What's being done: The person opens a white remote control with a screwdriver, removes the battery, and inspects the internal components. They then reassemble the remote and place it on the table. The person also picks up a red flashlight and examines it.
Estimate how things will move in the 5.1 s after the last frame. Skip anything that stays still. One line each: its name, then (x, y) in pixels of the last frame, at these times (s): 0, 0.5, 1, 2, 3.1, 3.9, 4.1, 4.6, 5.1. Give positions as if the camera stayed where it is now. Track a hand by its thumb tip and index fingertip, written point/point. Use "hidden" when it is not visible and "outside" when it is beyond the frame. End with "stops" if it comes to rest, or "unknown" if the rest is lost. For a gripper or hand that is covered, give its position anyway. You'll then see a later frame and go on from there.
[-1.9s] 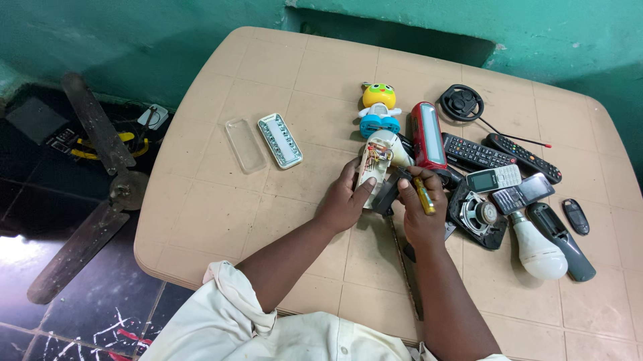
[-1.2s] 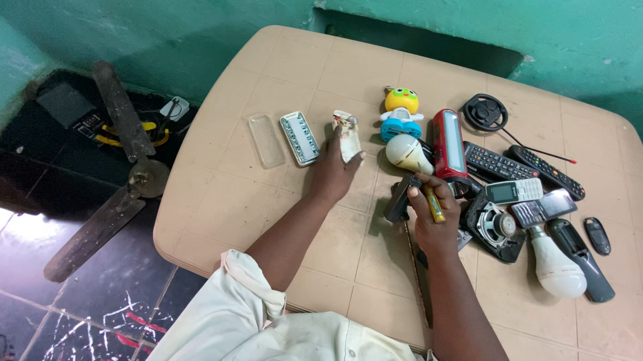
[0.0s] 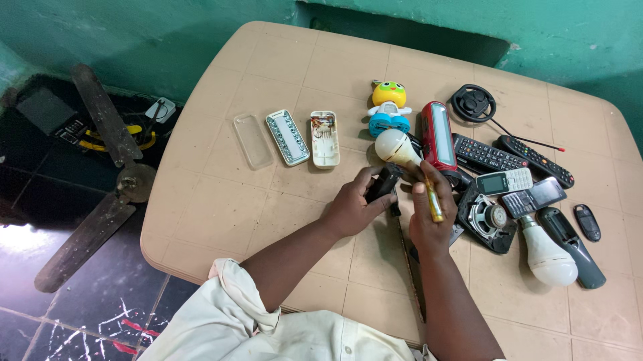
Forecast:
black rectangular battery: (382, 186) (379, 183) (382, 185) (381, 185) (376, 184) (374, 179) (384, 183) (396, 186) (386, 192)
yellow-handled screwdriver: (432, 198) (442, 201) (439, 205) (441, 193) (427, 198) (413, 200) (412, 204) (425, 195) (413, 200)
left hand: (392, 200)/(384, 170) (384, 193)/(383, 161) (387, 193)/(387, 174) (387, 194)/(384, 173) (385, 196)/(375, 164) (385, 190)/(363, 153) (389, 198)/(366, 151) (363, 163)/(352, 132) (320, 137)/(317, 135)
right hand: (419, 186)/(425, 166) (419, 192)/(418, 181) (413, 195)/(415, 186) (417, 188)/(412, 180) (403, 193)/(401, 181) (397, 192)/(397, 178) (393, 197)/(390, 184) (404, 188)/(397, 178) (391, 193)/(385, 184)

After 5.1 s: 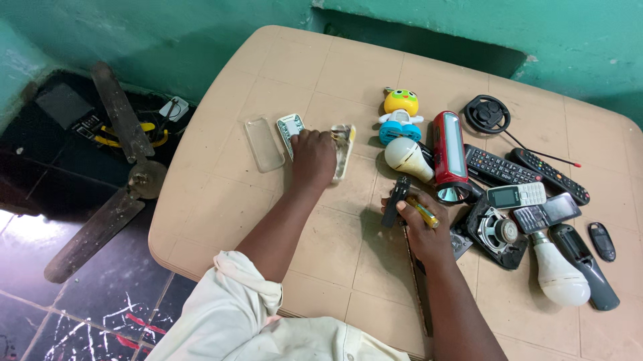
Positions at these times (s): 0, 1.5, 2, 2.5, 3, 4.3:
white plastic casing with wiring: (341, 151) (363, 192) (363, 190) (366, 190) (376, 189) (378, 187)
yellow-handled screwdriver: (423, 212) (422, 209) (422, 208) (420, 209) (419, 210) (409, 211)
left hand: (331, 143)/(328, 142) (359, 177)/(367, 161) (362, 185)/(360, 173) (363, 187)/(362, 159) (369, 180)/(368, 159) (373, 184)/(371, 162)
right hand: (401, 204)/(395, 194) (401, 199)/(400, 197) (400, 199)/(400, 194) (398, 201)/(399, 201) (396, 201)/(397, 198) (388, 203)/(402, 193)

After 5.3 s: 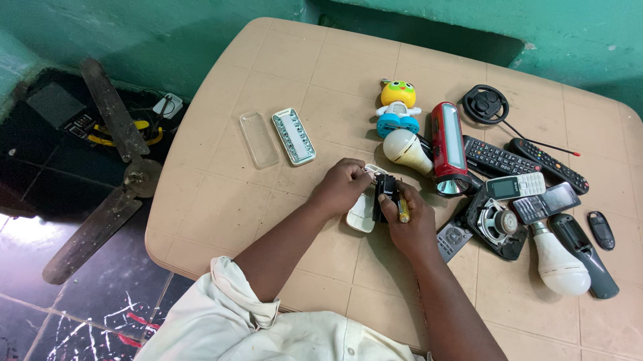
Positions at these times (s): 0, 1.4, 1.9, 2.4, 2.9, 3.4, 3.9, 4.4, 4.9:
left hand: (369, 177)/(363, 182) (366, 182)/(371, 166) (362, 187)/(370, 166) (360, 186)/(357, 178) (363, 185)/(361, 177) (367, 180)/(373, 177) (369, 190)/(376, 182) (366, 188)/(370, 181) (363, 180)/(373, 172)
right hand: (382, 199)/(394, 182) (390, 195)/(392, 188) (387, 197)/(390, 188) (378, 201)/(385, 185) (378, 201)/(381, 189) (383, 200)/(385, 189) (388, 198)/(389, 187) stops

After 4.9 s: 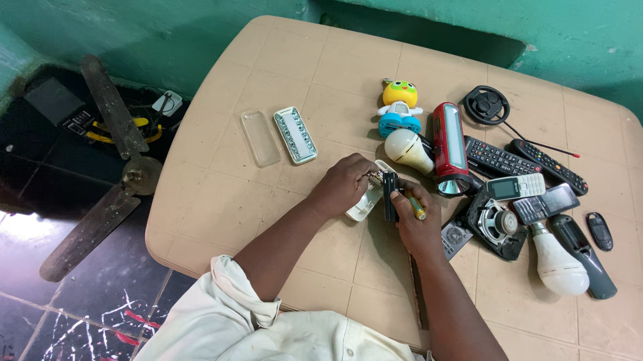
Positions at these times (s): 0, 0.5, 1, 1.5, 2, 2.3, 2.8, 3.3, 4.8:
white plastic casing with wiring: (369, 195) (373, 199) (372, 202) (372, 205) stops
left hand: (365, 179)/(376, 171) (376, 185)/(380, 176) (379, 183)/(376, 178) (381, 184)/(377, 178) (382, 184)/(375, 179) (384, 183)/(380, 179) (383, 182)/(377, 180) (384, 187)/(379, 183) (386, 188)/(382, 185)

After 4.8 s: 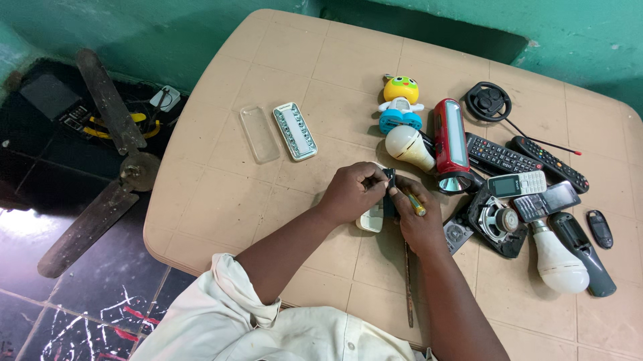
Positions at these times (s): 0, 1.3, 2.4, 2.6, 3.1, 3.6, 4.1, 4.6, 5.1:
left hand: (386, 185)/(382, 182) (387, 184)/(386, 169) (376, 178)/(373, 175) (376, 178)/(371, 175) (378, 181)/(377, 174) (377, 176)/(377, 169) (378, 178)/(376, 171) (376, 186)/(373, 178) (378, 186)/(374, 179)

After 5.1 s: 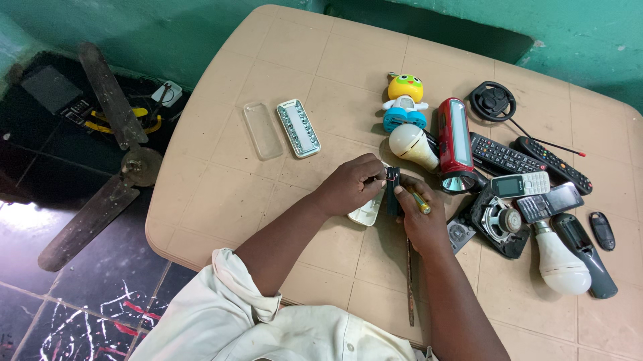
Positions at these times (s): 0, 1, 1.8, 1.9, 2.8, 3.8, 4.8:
white plastic casing with wiring: (370, 199) (373, 196) (381, 196) stops
yellow-handled screwdriver: (420, 201) (417, 202) (394, 211) stops
left hand: (382, 185)/(378, 178) (380, 189)/(374, 167) (375, 198)/(374, 173) (374, 196)/(373, 174) (378, 194)/(368, 163) (377, 166)/(379, 169) (374, 171)/(372, 172)
right hand: (397, 188)/(395, 181) (391, 191)/(396, 184) (378, 207)/(397, 187) (378, 208)/(396, 186) (382, 208)/(399, 184) (378, 214)/(396, 184) (384, 211)/(399, 184)

